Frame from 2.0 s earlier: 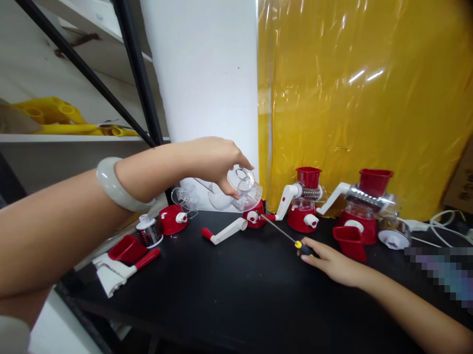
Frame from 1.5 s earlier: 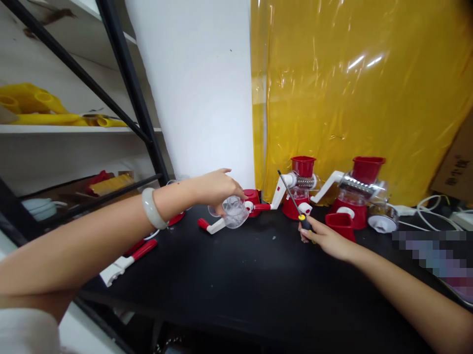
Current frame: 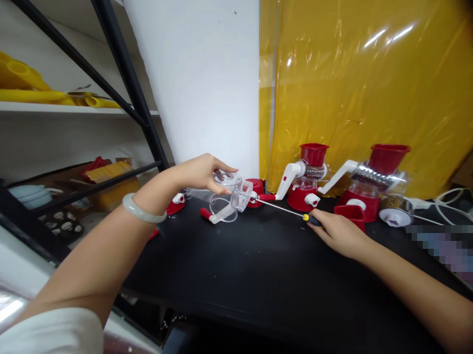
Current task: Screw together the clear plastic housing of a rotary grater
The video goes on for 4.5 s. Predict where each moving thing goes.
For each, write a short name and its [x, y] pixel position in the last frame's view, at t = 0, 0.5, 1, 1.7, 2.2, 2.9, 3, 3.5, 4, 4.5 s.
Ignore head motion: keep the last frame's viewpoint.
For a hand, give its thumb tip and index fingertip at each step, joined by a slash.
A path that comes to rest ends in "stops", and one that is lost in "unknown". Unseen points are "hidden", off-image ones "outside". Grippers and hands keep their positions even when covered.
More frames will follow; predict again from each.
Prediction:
clear plastic grater housing: [230, 195] [233, 198] [240, 197] [235, 197] stops
black and yellow screwdriver: [305, 217] [305, 217] [308, 215] [301, 220] [294, 221] [298, 222] [300, 222] [300, 222] [296, 222] [300, 222]
right hand: [310, 224]/[314, 227] [310, 224]/[314, 227] [314, 221]/[315, 224] [305, 227]/[304, 221] [302, 229]/[298, 225] [302, 228]/[304, 226] [303, 228]/[305, 225] [302, 228]/[306, 227] [303, 231]/[297, 227] [305, 230]/[300, 224]

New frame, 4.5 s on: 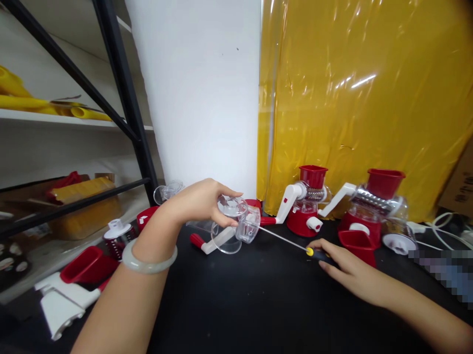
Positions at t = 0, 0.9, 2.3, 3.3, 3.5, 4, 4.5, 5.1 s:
black and yellow screwdriver: [310, 252] [307, 248] [310, 248] [305, 245] [308, 246] [311, 244] [309, 242] [306, 241]
left hand: [237, 228]/[240, 197] [234, 225]/[238, 196] [233, 225]/[238, 196] [231, 223]/[235, 193] stops
right hand: [317, 262]/[309, 254] [314, 258]/[310, 253] [317, 256]/[317, 247] [317, 256]/[311, 250] [315, 255]/[313, 245] [317, 254]/[317, 252] [317, 253]/[319, 243] [320, 250]/[315, 246]

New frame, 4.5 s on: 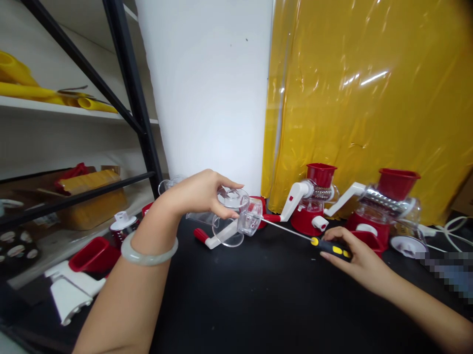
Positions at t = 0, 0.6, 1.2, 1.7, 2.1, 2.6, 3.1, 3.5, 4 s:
right hand: [323, 252]/[325, 242] [327, 250]/[321, 245] [321, 256]/[323, 251] [325, 251]/[325, 246] [323, 253]/[321, 245] [321, 256]/[322, 246] [325, 254]/[318, 253] [322, 256]/[318, 242] [325, 252]/[321, 253]

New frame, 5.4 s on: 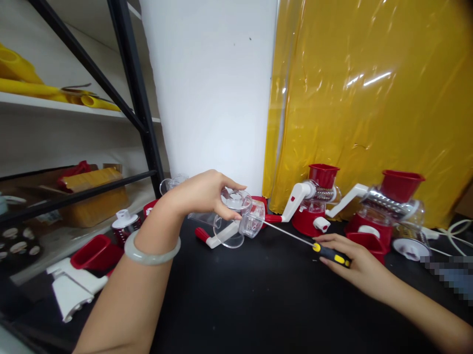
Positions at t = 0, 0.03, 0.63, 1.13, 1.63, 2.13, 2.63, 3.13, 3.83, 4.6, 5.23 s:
clear plastic grater housing: [241, 213] [241, 213] [229, 209] [260, 223] [270, 230] [265, 235] [265, 238] [263, 250] [262, 255] [261, 258] [243, 238]
black and yellow screwdriver: [316, 247] [316, 247] [333, 244] [342, 233] [346, 232] [311, 229] [308, 239] [308, 242] [302, 253] [292, 261] [331, 223]
left hand: [240, 221]/[244, 190] [240, 221]/[244, 190] [229, 215]/[236, 184] [255, 235]/[271, 223] [261, 238]/[279, 213] [268, 240]/[271, 216] [268, 239]/[269, 219] [268, 227]/[267, 231] [267, 226]/[261, 240] [267, 230]/[262, 240] [245, 229]/[253, 215]
right hand: [322, 258]/[315, 251] [322, 258]/[316, 253] [346, 257]/[346, 260] [347, 247]/[349, 249] [331, 242]/[341, 252] [294, 242]/[286, 216] [290, 251]/[285, 220] [291, 255]/[287, 224] [287, 266]/[285, 228] [288, 273]/[286, 233] [324, 231]/[332, 237]

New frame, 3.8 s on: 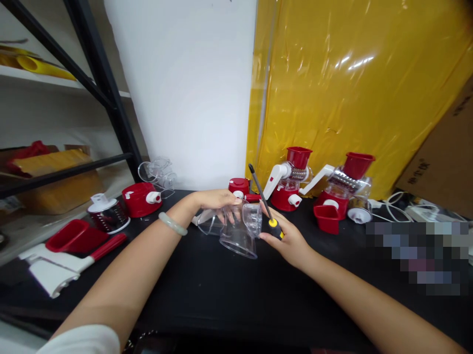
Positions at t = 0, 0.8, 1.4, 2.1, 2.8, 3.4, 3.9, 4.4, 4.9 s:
clear plastic grater housing: [239, 227] [239, 230] [223, 215] [219, 202] [224, 207] [230, 220] [231, 219] stops
black and yellow screwdriver: [273, 222] [265, 230] [298, 198] [293, 206] [294, 206] [301, 218] [302, 212] stops
left hand: [245, 203]/[240, 216] [245, 207]/[241, 216] [225, 206]/[233, 195] [218, 198]/[219, 184] [224, 204]/[226, 189] [228, 219]/[237, 197] stops
right hand: [260, 234]/[259, 204] [261, 240]/[260, 208] [292, 205]/[298, 209] [292, 211]/[298, 210] [293, 212]/[301, 209] [303, 224]/[309, 217] [314, 214]/[315, 204] unknown

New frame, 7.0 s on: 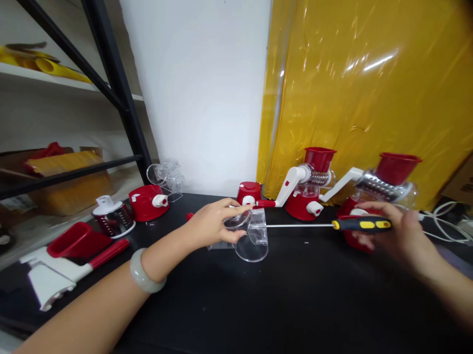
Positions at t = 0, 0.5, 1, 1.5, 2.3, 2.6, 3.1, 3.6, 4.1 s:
right hand: [401, 205]/[362, 212] [401, 203]/[358, 217] [403, 207]/[363, 211] [412, 205]/[366, 210] [368, 217]/[369, 211] [392, 205]/[357, 212] [401, 207]/[363, 208] [389, 212]/[370, 203] [375, 225]/[376, 201]

